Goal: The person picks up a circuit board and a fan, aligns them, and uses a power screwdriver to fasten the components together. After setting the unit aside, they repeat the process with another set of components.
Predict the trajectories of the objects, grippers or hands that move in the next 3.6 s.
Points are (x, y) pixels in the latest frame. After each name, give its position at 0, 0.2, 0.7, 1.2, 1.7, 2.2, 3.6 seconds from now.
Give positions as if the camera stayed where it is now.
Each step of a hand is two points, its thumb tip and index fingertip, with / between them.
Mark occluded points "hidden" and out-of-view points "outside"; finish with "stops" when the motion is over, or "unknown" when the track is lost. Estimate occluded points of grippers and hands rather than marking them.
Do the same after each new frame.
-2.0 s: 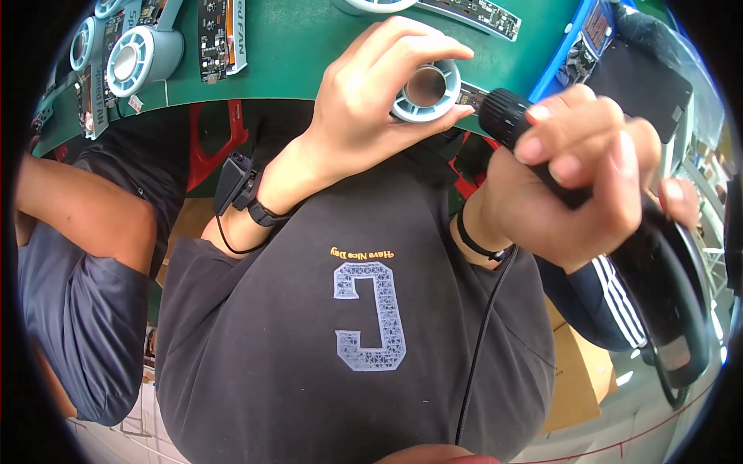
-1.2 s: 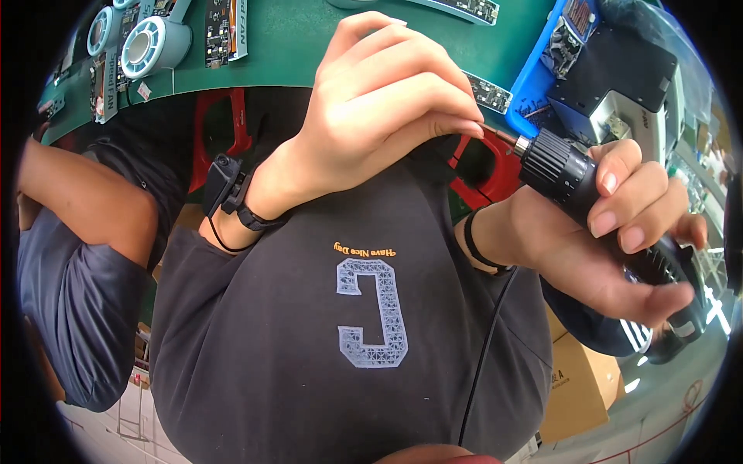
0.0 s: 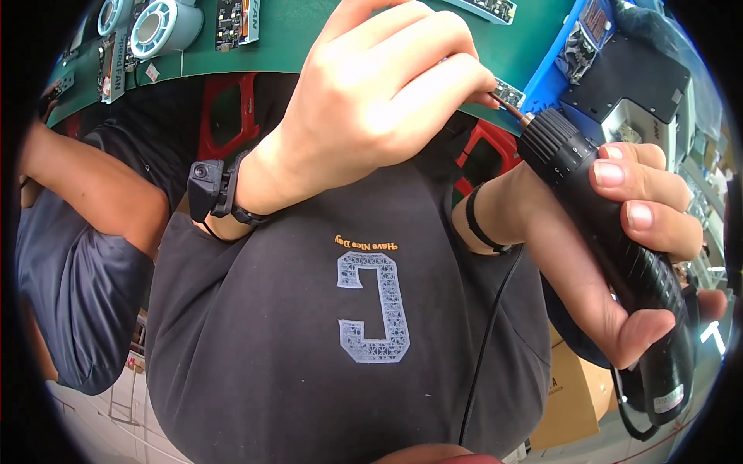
black electric screwdriver: (615, 238) (616, 233) (620, 181) (599, 163) (599, 162) (597, 145) (667, 223)
light blue fan with circuit board: (502, 93) (501, 95) (448, 69) (443, 70) (446, 68) (446, 69) (434, 68)
left hand: (466, 93)/(495, 68) (462, 55)/(479, 35) (461, 80)/(488, 30) (446, 77)/(460, 27) (451, 58)/(476, 44) (447, 59)/(474, 44) (440, 85)/(452, 36)
right hand: (643, 364)/(690, 291) (657, 343)/(682, 247) (670, 242)/(616, 128) (653, 200)/(618, 104) (646, 181)/(650, 108) (626, 147)/(667, 96) (681, 225)/(670, 201)

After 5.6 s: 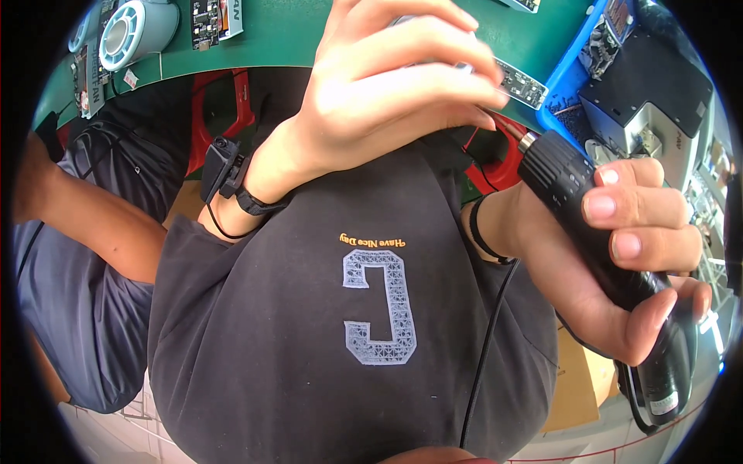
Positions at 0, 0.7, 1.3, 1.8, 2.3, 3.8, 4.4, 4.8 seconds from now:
black electric screwdriver: (609, 255) (622, 220) (635, 260) (578, 279) (443, 121) (650, 191) (631, 256) (602, 271)
light blue fan with circuit board: (506, 79) (468, 64) (494, 78) (510, 87) hidden hidden hidden hidden
light blue fan with circuit board: (520, 3) (520, 3) (520, 3) outside hidden hidden hidden hidden
left hand: (426, 65)/(448, 69) (476, 54)/(530, 33) (464, 62)/(500, 43) (451, 35)/(466, 5) unknown
right hand: (658, 331)/(637, 274) (641, 225)/(676, 177) (558, 131)/(659, 162) (566, 243)/(612, 241) (408, 118)/(429, 107) (633, 183)/(665, 122) (644, 300)/(661, 286) (625, 273)/(666, 217)

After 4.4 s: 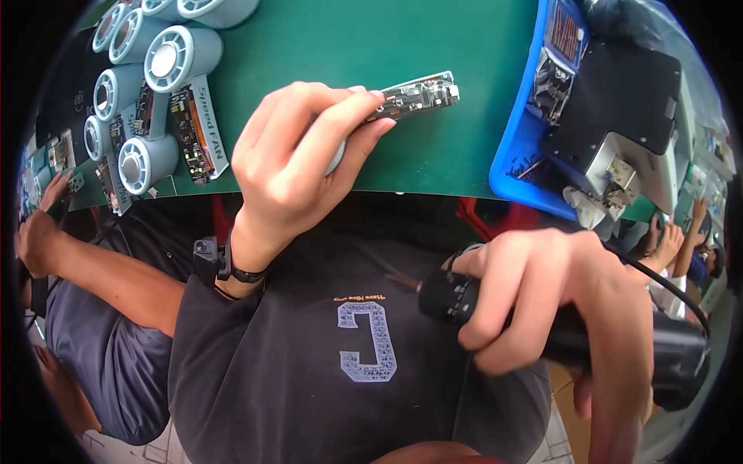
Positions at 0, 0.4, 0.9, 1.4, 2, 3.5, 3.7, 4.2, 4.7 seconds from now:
black electric screwdriver: (569, 336) (524, 360) (574, 265) (527, 304) (561, 312) (599, 219) (601, 183) (588, 273) (566, 322)
light blue fan with circuit board: (377, 107) (386, 99) (384, 102) (375, 102) (374, 115) (417, 110) (418, 117) (397, 114) (421, 138)
left hand: (377, 114)/(371, 96) (373, 112)/(381, 83) (370, 117)/(378, 89) (372, 115)/(367, 95) (382, 121)/(377, 96) (402, 138)/(377, 117) (401, 143)/(371, 129) (378, 127)/(368, 110) (403, 147)/(404, 132)
right hand: (593, 375)/(599, 368) (568, 351)/(604, 293) (548, 326)/(624, 230) (502, 337)/(593, 274) (583, 396)/(645, 345) (644, 258)/(652, 183) (648, 219)/(647, 156) (631, 329)/(668, 261) (586, 353)/(635, 320)

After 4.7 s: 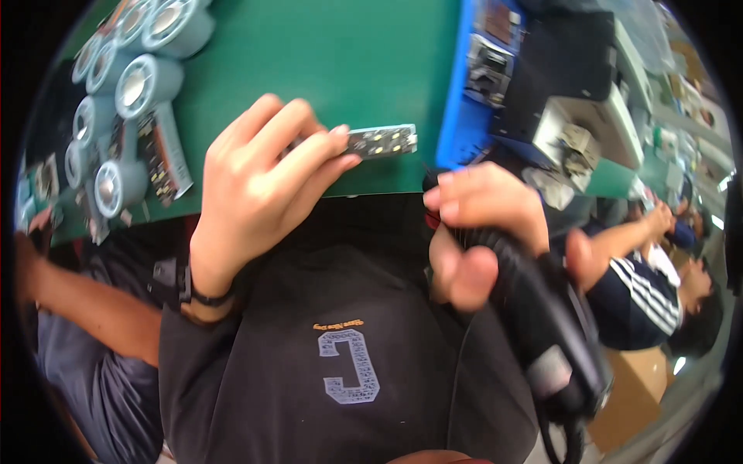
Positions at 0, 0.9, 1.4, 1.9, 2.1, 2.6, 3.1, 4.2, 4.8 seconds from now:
black electric screwdriver: (522, 296) (651, 219) (558, 259) (528, 221) (560, 190) (614, 233) (644, 243) (530, 253) (519, 271)
light blue fan with circuit board: (351, 143) (331, 154) (356, 159) (356, 159) (354, 156) (337, 153) (322, 152) (352, 158) (352, 155)
left hand: (335, 154)/(329, 138) (335, 161)/(337, 146) (335, 165)/(337, 145) (343, 166)/(342, 146) (339, 165)/(338, 144) (342, 172)/(342, 149) (331, 165)/(339, 140) (340, 169)/(339, 145) (346, 169)/(349, 141)
right hand: (556, 327)/(611, 276) (686, 201)/(658, 195) (637, 282)/(628, 229) (573, 199)/(537, 170) (592, 166)/(560, 153) (634, 248)/(600, 238) (676, 242)/(651, 235) (593, 248)/(635, 193) (595, 318)/(625, 267)

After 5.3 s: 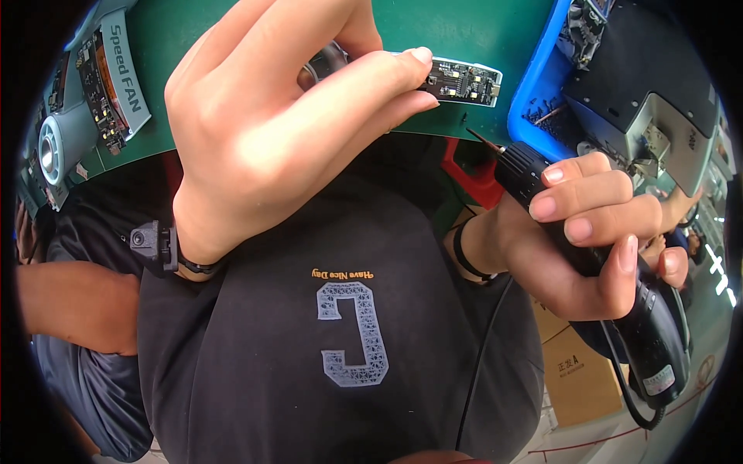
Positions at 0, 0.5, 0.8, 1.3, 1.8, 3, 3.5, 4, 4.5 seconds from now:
black electric screwdriver: (598, 261) (598, 285) (599, 299) (595, 306) (592, 296) (629, 266) (624, 278) (657, 323) (687, 272)
light blue fan with circuit board: (418, 77) (378, 74) (354, 67) (335, 79) (335, 79) (410, 75) (407, 72) (342, 68) (342, 73)
left hand: (400, 93)/(434, 56) (408, 103)/(432, 66) (434, 145)/(453, 116) (426, 169)/(431, 147) (430, 162)/(438, 145) (432, 100)/(466, 73) (433, 93)/(456, 65) (351, 71)/(374, 36) (344, 82)/(366, 50)
right hand: (634, 277)/(684, 248) (645, 317)/(687, 292) (657, 367)/(680, 345) (636, 403)/(666, 379) (654, 375)/(674, 344) (676, 320)/(676, 289) (662, 280)/(704, 288) (679, 339)/(673, 325) (711, 276)/(692, 261)

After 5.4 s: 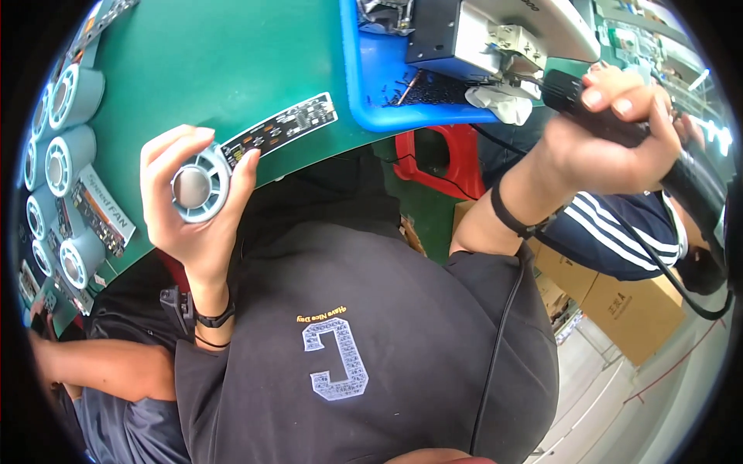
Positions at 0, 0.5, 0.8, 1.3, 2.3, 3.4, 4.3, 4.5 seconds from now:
black electric screwdriver: (639, 137) (639, 148) (637, 185) (541, 210) (512, 208) (475, 229) (303, 151) (287, 150)
left hand: (252, 152)/(205, 129) (244, 150)/(204, 129) (275, 169)/(218, 145) (335, 186)/(311, 157) (307, 157)/(305, 157) (299, 182)/(284, 160) (238, 139)/(206, 115) (241, 133)/(211, 124)
right hand: (666, 120)/(658, 109) (669, 135)/(661, 122) (690, 208)/(686, 183) (639, 247)/(638, 215) (619, 276)/(621, 239) (576, 314)/(571, 296) (339, 131)/(277, 124) (308, 119)/(256, 122)

